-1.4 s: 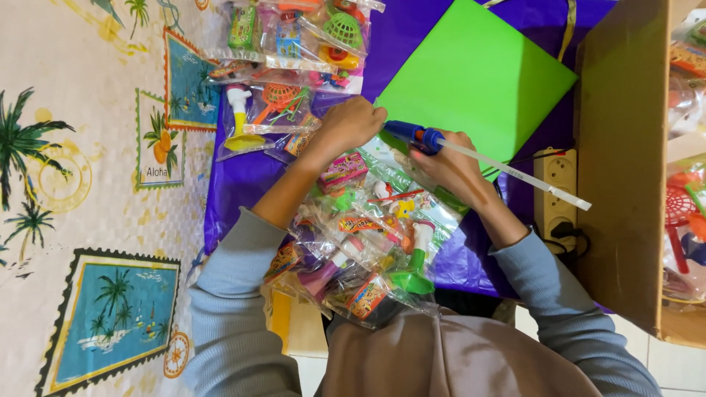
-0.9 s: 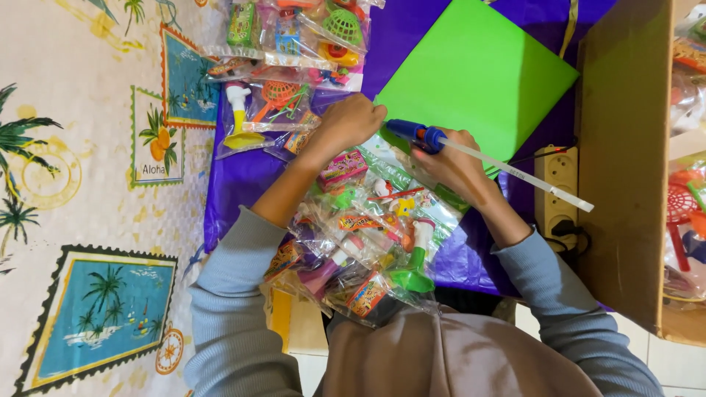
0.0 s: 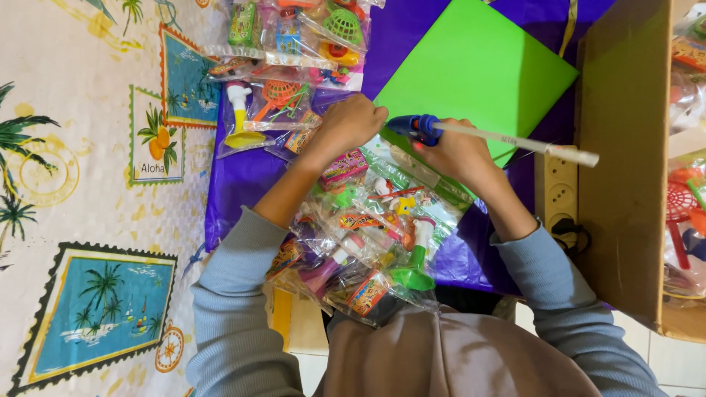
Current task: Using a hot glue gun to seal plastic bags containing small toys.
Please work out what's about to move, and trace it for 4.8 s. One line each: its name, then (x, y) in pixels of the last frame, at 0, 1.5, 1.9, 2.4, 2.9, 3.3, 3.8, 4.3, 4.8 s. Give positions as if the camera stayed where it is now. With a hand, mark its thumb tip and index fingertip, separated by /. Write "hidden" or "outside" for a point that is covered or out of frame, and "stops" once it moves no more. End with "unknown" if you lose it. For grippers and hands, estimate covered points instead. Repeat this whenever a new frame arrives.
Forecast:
blue hot glue gun: (417, 128) (470, 139) (470, 137) (472, 137) (423, 147) (423, 143) stops
left hand: (386, 110)/(364, 123) (401, 151)/(380, 121) (400, 147)/(383, 127) (393, 132)/(383, 127) (378, 119)/(377, 120) stops
right hand: (411, 147)/(425, 144) (455, 153)/(467, 157) (454, 151)/(465, 155) (454, 142)/(459, 144) (418, 166)/(430, 158) (413, 160)/(428, 156) stops

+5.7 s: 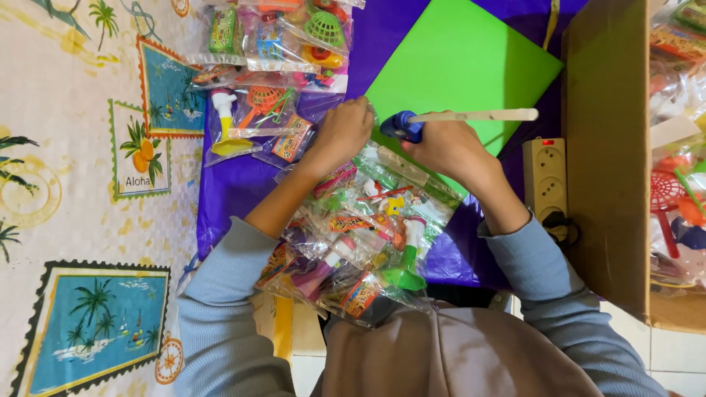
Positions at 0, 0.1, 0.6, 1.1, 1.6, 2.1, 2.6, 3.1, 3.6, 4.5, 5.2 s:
blue hot glue gun: (404, 127) (406, 127) (448, 134) (452, 139) (455, 134) (454, 140) (452, 142) (434, 143) (422, 140) stops
left hand: (367, 111)/(368, 113) (367, 111)/(367, 112) (386, 140)/(372, 110) (393, 155)/(377, 125) (393, 159)/(375, 125) (393, 151)/(380, 131) (383, 140)/(376, 133) (376, 128)/(375, 132) stops
right hand: (403, 147)/(419, 140) (408, 152)/(427, 143) (437, 151)/(447, 145) (433, 152)/(454, 161) (435, 149)/(454, 151) (433, 151)/(450, 150) (439, 157)/(450, 151) (427, 160)/(438, 154) (416, 158)/(426, 147) (415, 152)/(433, 152) (420, 155)/(436, 156)

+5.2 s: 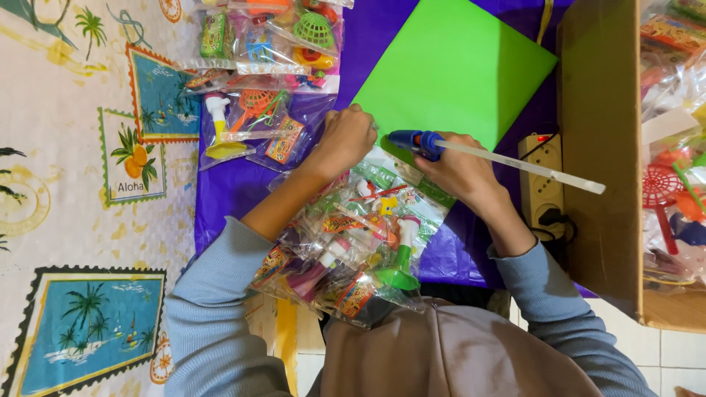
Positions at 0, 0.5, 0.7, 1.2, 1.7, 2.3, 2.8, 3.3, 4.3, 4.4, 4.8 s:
blue hot glue gun: (419, 142) (443, 149) (457, 146) (461, 146) (457, 147) (442, 150) (428, 147) (428, 146) (430, 148) (428, 144) (445, 140)
left hand: (372, 130)/(371, 136) (383, 144)/(378, 140) (387, 150)/(382, 142) (383, 149)/(380, 138) (389, 137)/(388, 135) (378, 139)/(381, 139) (379, 139)/(382, 140) (378, 138)/(381, 139) (380, 136)/(382, 139) (383, 136)/(384, 138) (383, 142)/(387, 139)
right hand: (416, 159)/(432, 159) (435, 167)/(447, 164) (448, 165)/(468, 172) (446, 160)/(466, 171) (443, 161)/(454, 160) (430, 166)/(446, 168) (416, 160)/(435, 166) (420, 161)/(439, 167) (427, 164)/(441, 166) (424, 162)/(436, 163) (442, 160)/(450, 150)

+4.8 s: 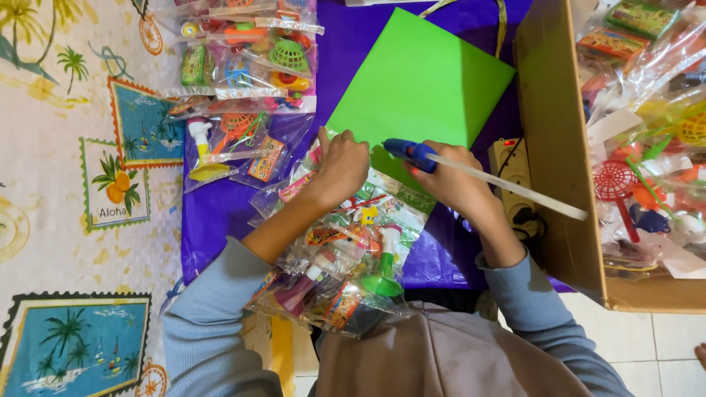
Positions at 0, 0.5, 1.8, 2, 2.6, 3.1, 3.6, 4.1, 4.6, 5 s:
blue hot glue gun: (413, 153) (437, 164) (432, 162) (432, 161) (447, 166) stops
left hand: (357, 160)/(361, 156) (368, 159)/(360, 155) (378, 176)/(364, 154) (374, 169)/(362, 152) (360, 168)/(352, 150) (362, 169)/(352, 147) (385, 174)/(373, 146) (565, 237)/(607, 195) (548, 243)/(588, 214) (543, 245)/(590, 219)
right hand: (410, 172)/(418, 162) (425, 178)/(442, 181) (457, 190)/(452, 159) (452, 181)/(447, 146) (380, 183)/(371, 158) (394, 186)/(386, 165) (470, 226)/(458, 198) (611, 237)/(625, 207) outside (661, 256)/(660, 234)

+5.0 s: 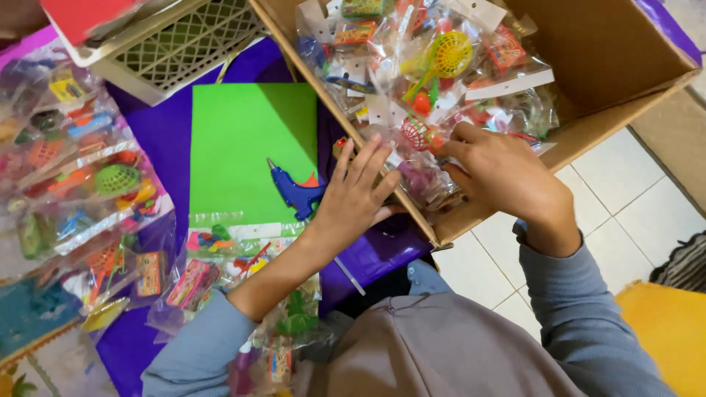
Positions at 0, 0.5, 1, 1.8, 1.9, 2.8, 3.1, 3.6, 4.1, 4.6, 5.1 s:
clear bag with red basket scoop toy: (425, 136) (405, 106) (216, 252) (330, 208) (371, 178) (445, 125) (454, 123) (448, 131) (448, 131) (448, 131) hidden
left hand: (391, 208)/(393, 172) (227, 209)/(212, 188) (172, 263)/(182, 221) (289, 208)/(291, 172) (318, 201)/(314, 166) (388, 205)/(381, 148) (388, 203)/(382, 151) (391, 209)/(382, 149) (392, 217)/(380, 152) (389, 213)/(379, 152) (390, 211)/(376, 150)
right hand: (454, 170)/(446, 153) (440, 191)/(436, 170) (309, 315)/(276, 304) (365, 249)/(339, 223) (400, 220)/(386, 195) (456, 177)/(455, 115) (443, 171)/(432, 127) (433, 214)/(414, 194) (373, 111)/(350, 81) (406, 160)/(418, 156) (412, 163)/(389, 137)

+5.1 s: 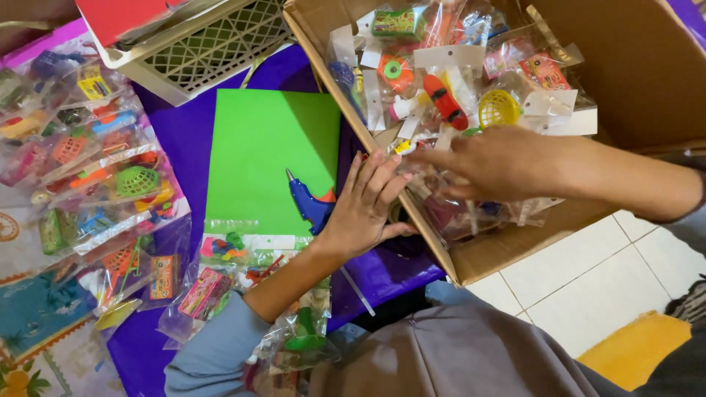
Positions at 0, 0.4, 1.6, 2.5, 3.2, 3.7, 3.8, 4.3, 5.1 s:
blue hot glue gun: (309, 204) (309, 204) (309, 204) (309, 204) (309, 204) (319, 207) (318, 208) (312, 220) (303, 230)
clear bag with orange and green toy camera: (395, 72) (390, 71) (365, 132) (219, 341) (204, 317) (225, 312) (225, 311) (241, 312) (249, 304)
left hand: (419, 232)/(409, 171) (418, 228)/(409, 174) (217, 253)/(242, 226) (217, 329)/(204, 287) (144, 300)/(143, 280) (198, 261)/(191, 244) (200, 260)/(192, 244) (236, 252)/(237, 237) (259, 256)/(260, 237)
right hand: (447, 187)/(423, 157) (401, 84)/(396, 75) (396, 106)/(396, 123) (289, 337)/(234, 300) (350, 275)/(317, 249) (355, 217)/(330, 200) (350, 220)/(328, 203) (316, 234)/(318, 226) (316, 239)/(308, 224)

